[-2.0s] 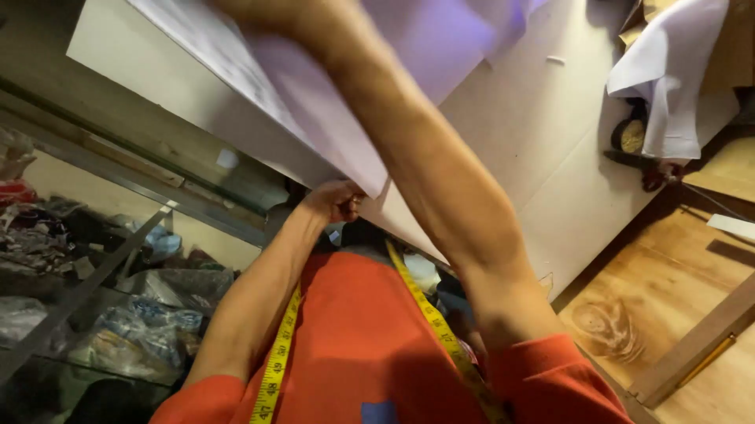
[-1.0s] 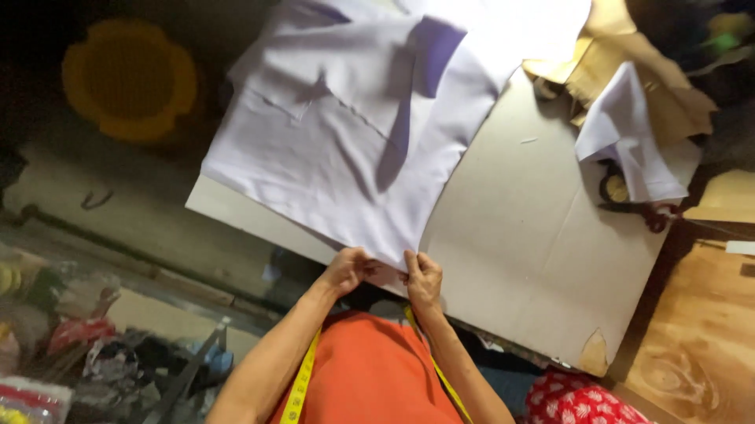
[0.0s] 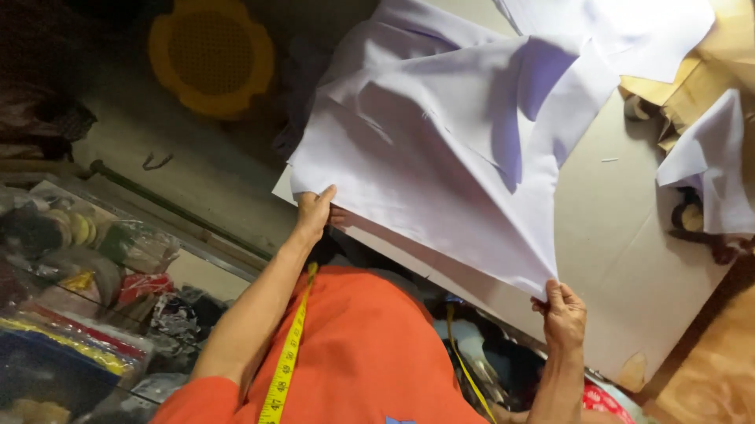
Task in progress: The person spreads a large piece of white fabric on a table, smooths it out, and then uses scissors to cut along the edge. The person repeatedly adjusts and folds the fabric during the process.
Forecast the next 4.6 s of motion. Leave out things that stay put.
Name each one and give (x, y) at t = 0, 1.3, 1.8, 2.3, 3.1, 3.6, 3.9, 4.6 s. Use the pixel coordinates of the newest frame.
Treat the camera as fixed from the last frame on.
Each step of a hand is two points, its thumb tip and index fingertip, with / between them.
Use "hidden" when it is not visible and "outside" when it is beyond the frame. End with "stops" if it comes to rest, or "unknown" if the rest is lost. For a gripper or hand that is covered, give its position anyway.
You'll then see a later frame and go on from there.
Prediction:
large white fabric: (436, 135) (444, 140) (439, 137) (435, 133) (430, 138) (432, 134) (441, 129) (488, 95)
left hand: (336, 189)/(335, 199) (320, 154)/(310, 168) (301, 152)/(289, 161) (308, 112)/(293, 126) (300, 155)/(281, 169) (302, 160)/(285, 160) (308, 168)/(309, 167) (286, 90)/(294, 81)
right hand: (551, 282)/(542, 288) (563, 280)/(553, 289) (571, 278)/(564, 283) (577, 275)/(569, 280) (585, 270)/(579, 275) (584, 269)/(577, 276) (593, 265)/(584, 272) (710, 140)/(693, 156)

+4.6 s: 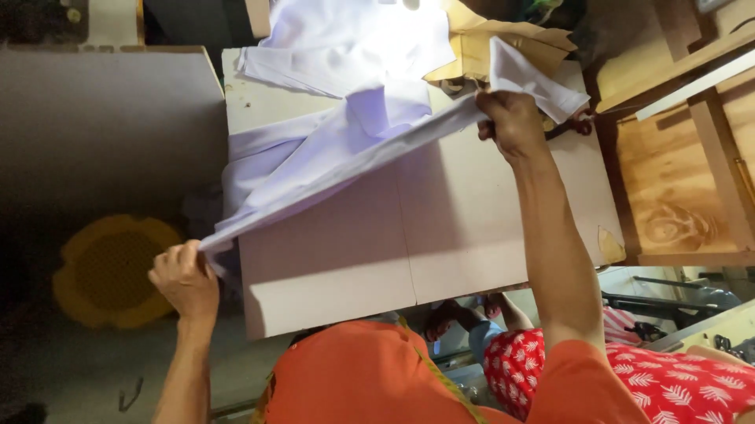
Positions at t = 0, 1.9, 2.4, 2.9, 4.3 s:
large white fabric: (336, 159) (397, 240) (396, 132) (487, 76) (366, 179)
left hand: (197, 256)/(198, 245) (96, 295)/(105, 283) (152, 35)/(155, 21) (185, 127)/(190, 139) (312, 304)/(315, 295)
right hand: (479, 94)/(480, 107) (707, 235)/(707, 227) (636, 38)/(647, 46) (745, 127)/outside (488, 250)/(501, 241)

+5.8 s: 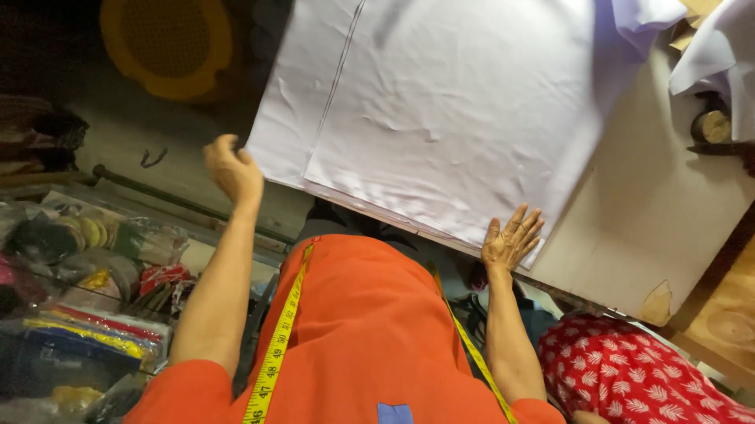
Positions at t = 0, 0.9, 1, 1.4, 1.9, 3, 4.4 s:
large white fabric: (436, 94) (429, 114) (425, 117) (420, 122) (420, 124) (416, 131) (411, 134)
left hand: (245, 155)/(233, 143) (313, 181)/(303, 181) (314, 181)/(303, 180) (317, 180)/(309, 184) (325, 159)/(321, 155) (427, 237)/(433, 225) (430, 234)/(425, 236)
right hand: (494, 220)/(525, 206) (495, 220)/(526, 206) (494, 220)/(526, 206) (427, 235)/(436, 224) (440, 227)/(441, 226) (448, 232)/(444, 232) (467, 241)/(465, 247)

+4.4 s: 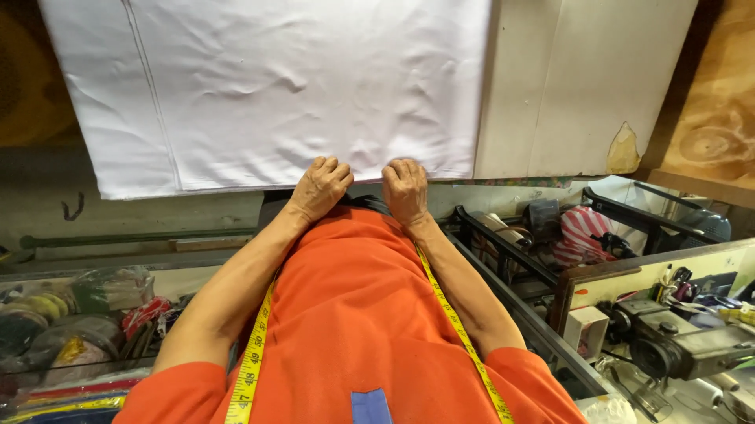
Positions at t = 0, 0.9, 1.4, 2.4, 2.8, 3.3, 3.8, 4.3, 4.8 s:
large white fabric: (283, 71) (305, 65) (309, 54) (302, 14) outside (295, 29) (272, 16) stops
left hand: (350, 178)/(345, 181) (257, 174)/(256, 177) (245, 191)/(242, 190) (164, 147)/(138, 136) outside outside outside (225, 47)/outside (193, 113)/(154, 81)
right hand: (385, 171)/(386, 178) (364, 196)/(365, 159) (364, 197)/(364, 159) (389, 152)/(397, 128) (395, 89)/(419, 47) (389, 74)/(414, 32) (383, 65)/(411, 23) (397, 94)/(425, 58) (511, 140)/(509, 136)

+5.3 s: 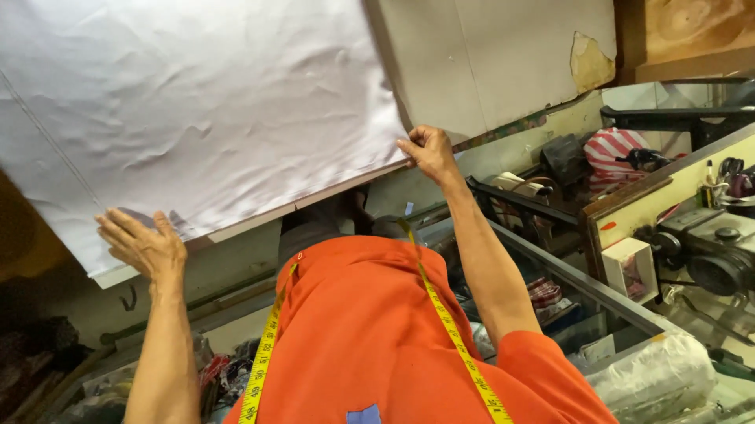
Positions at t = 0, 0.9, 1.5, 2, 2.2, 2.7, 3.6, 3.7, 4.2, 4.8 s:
large white fabric: (195, 94) (201, 110) (197, 114) (196, 117) (196, 117) (136, 63) (130, 66) (116, 56) (162, 59) (120, 54)
left hand: (155, 214)/(104, 215) (331, 196)/(324, 180) (340, 184)/(332, 182) (347, 180)/(339, 179) (345, 175)/(341, 182) (308, 166)/(287, 143) (248, 146)/(198, 112) (244, 144)/(192, 109) (237, 136)/(182, 100) (243, 137)/(198, 101)
right hand: (397, 142)/(409, 150) (365, 177)/(365, 168) (364, 167)/(370, 167) (363, 166)/(370, 167) (363, 166)/(370, 167) (353, 158)/(356, 125) outside outside outside outside

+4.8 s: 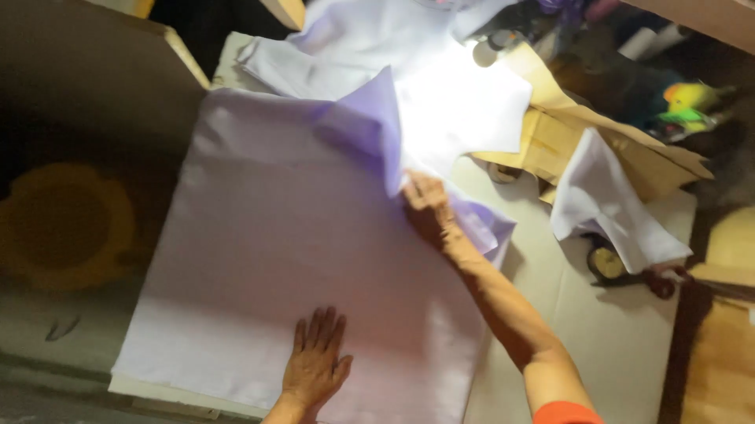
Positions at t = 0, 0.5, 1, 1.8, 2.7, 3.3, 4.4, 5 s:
small cut piece of white fabric: (608, 210) (608, 210) (601, 201) (614, 276) (371, 365) (375, 363) (351, 365) (338, 351)
round tan-topped fabric weight: (605, 263) (605, 263) (605, 263) (605, 263) (605, 263) (614, 266) (277, 197) (277, 197)
left hand: (349, 357)/(343, 318) (350, 361)/(345, 322) (353, 361)/(348, 325) (263, 398)/(241, 374) (265, 370)/(252, 356) (258, 363)/(252, 373) (253, 360)/(255, 353) (249, 316)/(240, 305)
right hand: (412, 188)/(409, 180) (478, 158)/(509, 139) (563, 212)/(573, 221) (630, 316)/(627, 313) (569, 278)/(609, 263) (591, 263)/(613, 252) (408, 334)/(418, 322) outside

